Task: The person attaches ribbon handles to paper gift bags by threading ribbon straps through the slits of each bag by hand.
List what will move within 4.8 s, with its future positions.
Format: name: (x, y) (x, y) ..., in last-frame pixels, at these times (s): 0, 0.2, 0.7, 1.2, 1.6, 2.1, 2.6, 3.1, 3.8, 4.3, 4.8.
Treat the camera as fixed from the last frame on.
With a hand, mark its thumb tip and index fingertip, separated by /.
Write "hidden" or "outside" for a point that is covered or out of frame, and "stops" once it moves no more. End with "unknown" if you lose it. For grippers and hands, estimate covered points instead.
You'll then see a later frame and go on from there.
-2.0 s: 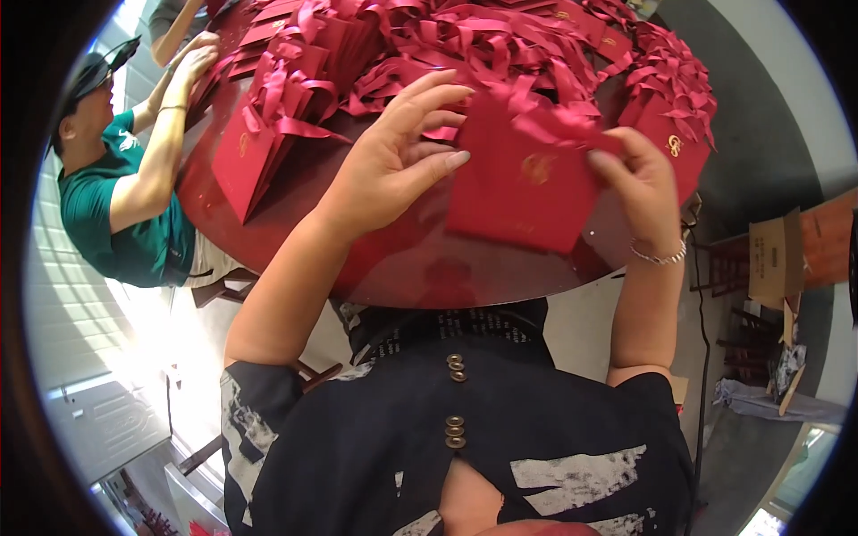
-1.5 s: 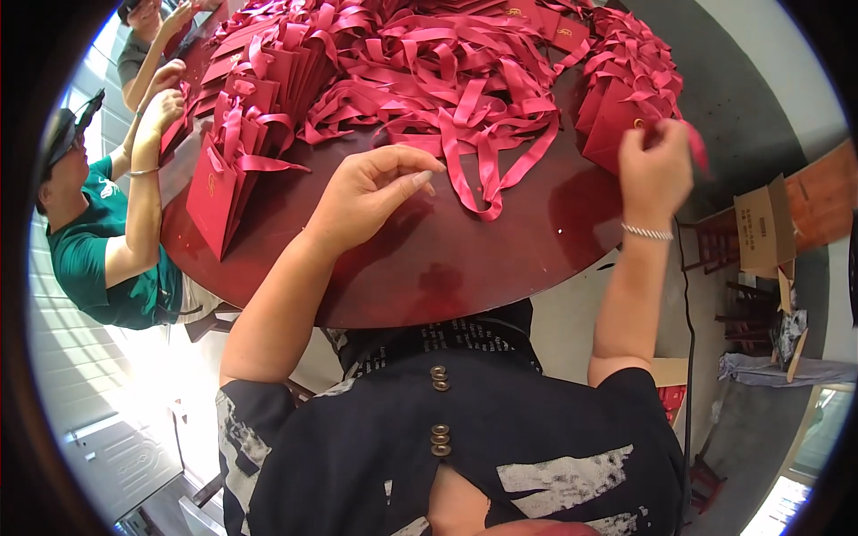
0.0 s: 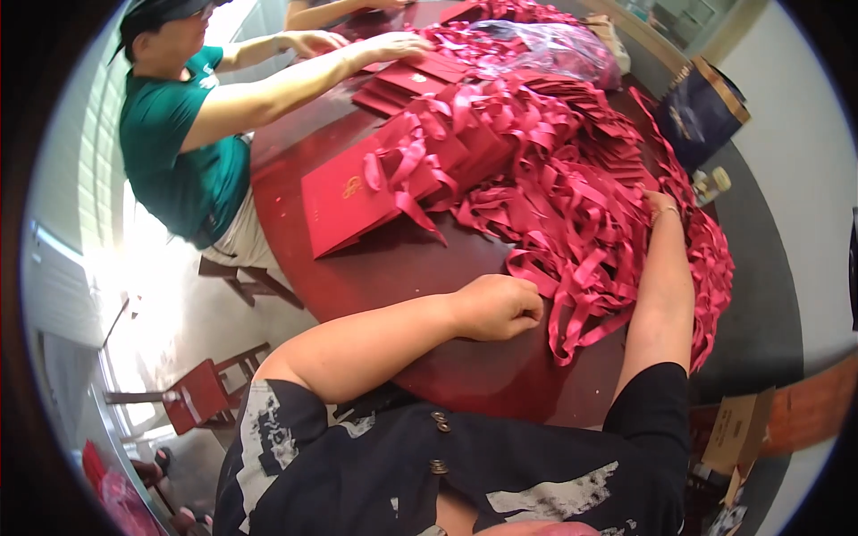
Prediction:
red paper bag with gold logo: hidden (676, 157) (651, 155) (538, 242) (534, 246) (556, 220) (552, 252) (511, 291) (471, 341) stops
red paper bag with gold logo: hidden hidden (591, 142) (519, 291) (523, 293) (532, 247) stops
left hand: (531, 325)/(531, 319) (533, 320)/(534, 316) (531, 272)/(531, 248) (498, 239)/(490, 199) (510, 243)/(499, 210) (516, 243)/(500, 198) (512, 238)/(510, 226) (502, 243)/(509, 233) (499, 306)/(489, 284) (495, 287)/(487, 288) (494, 295)/(492, 288)
right hand: (631, 186)/(632, 196) (664, 165)/(668, 169) (652, 187)/(661, 179) (546, 279)/(558, 258) (533, 304)/(536, 253) (592, 261)/(590, 249) (637, 266)/(641, 241) (567, 276)/(570, 258) (524, 298)/(524, 282) (591, 252)/(592, 253) (596, 273)/(603, 269)

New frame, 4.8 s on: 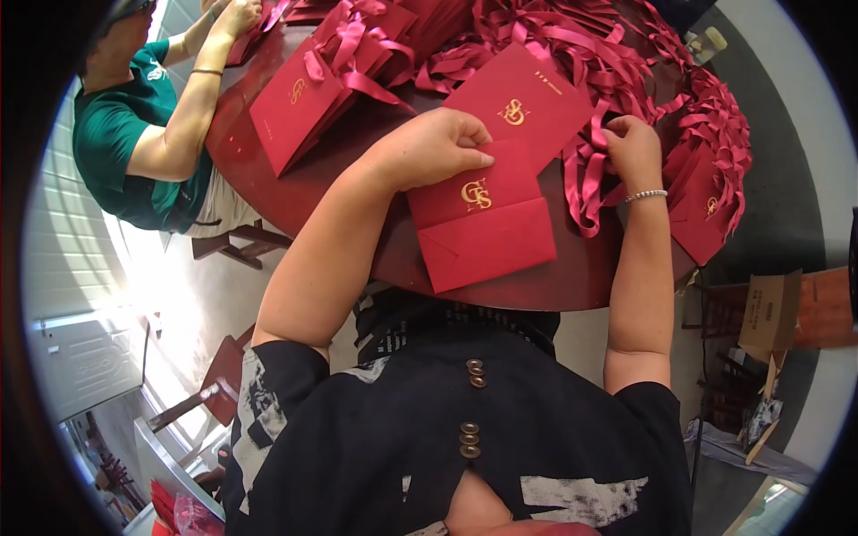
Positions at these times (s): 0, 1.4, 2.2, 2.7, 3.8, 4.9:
red paper bag with gold logo: (481, 214) (482, 213) (482, 216) (477, 215) (474, 262) (484, 243)
pink-red satin ribbon strap: (599, 141) (594, 132) (594, 134) (593, 135) (559, 223) (557, 194)
left hand: (489, 160)/(486, 155) (487, 157)/(486, 148) (490, 157)/(488, 144) (488, 152)/(488, 144) (514, 229)/(532, 216) (510, 192)/(521, 184)
right hand: (602, 129)/(609, 127) (518, 158)/(508, 142) (517, 156)/(515, 151) (511, 160)/(511, 155) (538, 228)/(537, 232) (527, 141)/(521, 142)

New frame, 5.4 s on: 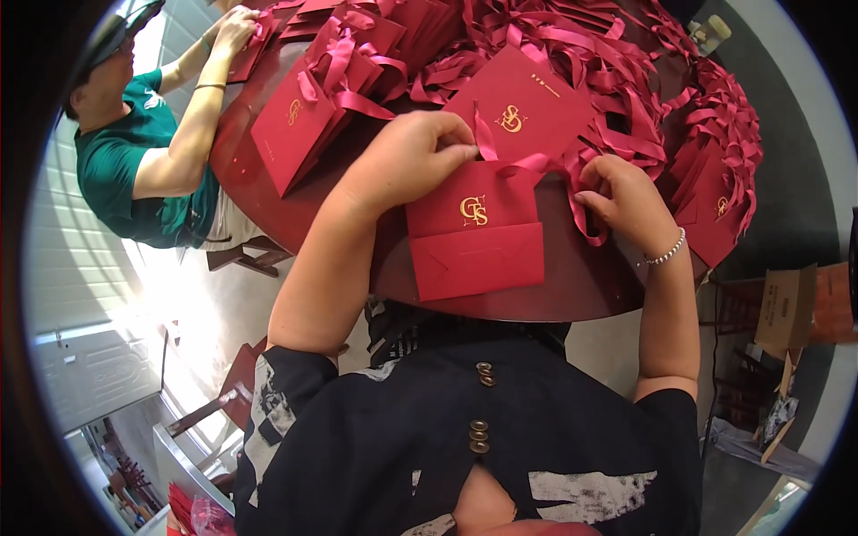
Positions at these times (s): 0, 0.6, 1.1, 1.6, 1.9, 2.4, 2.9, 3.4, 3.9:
red paper bag with gold logo: (475, 228) (477, 236) (482, 219) (506, 195) (506, 190) (509, 185) (493, 195) (485, 198) (480, 189)
pink-red satin ribbon strap: (547, 163) (544, 162) (564, 156) (566, 147) (573, 150) (586, 219) (546, 112) (548, 125) (467, 125)
left hand: (468, 154)/(468, 149) (427, 212)/(425, 176) (434, 186)/(426, 173) (456, 154)/(444, 149) (457, 171)/(453, 154) (460, 148)/(464, 135) (451, 162)/(459, 144) (453, 160)/(459, 143) (446, 147)/(453, 132)
right hand: (582, 202)/(587, 185) (609, 191)/(610, 181) (616, 203)/(607, 195) (615, 208)/(611, 198) (619, 199)/(619, 194) (535, 134)/(525, 128) (491, 148)/(487, 145) (481, 149)/(476, 145) (480, 135)/(476, 130)

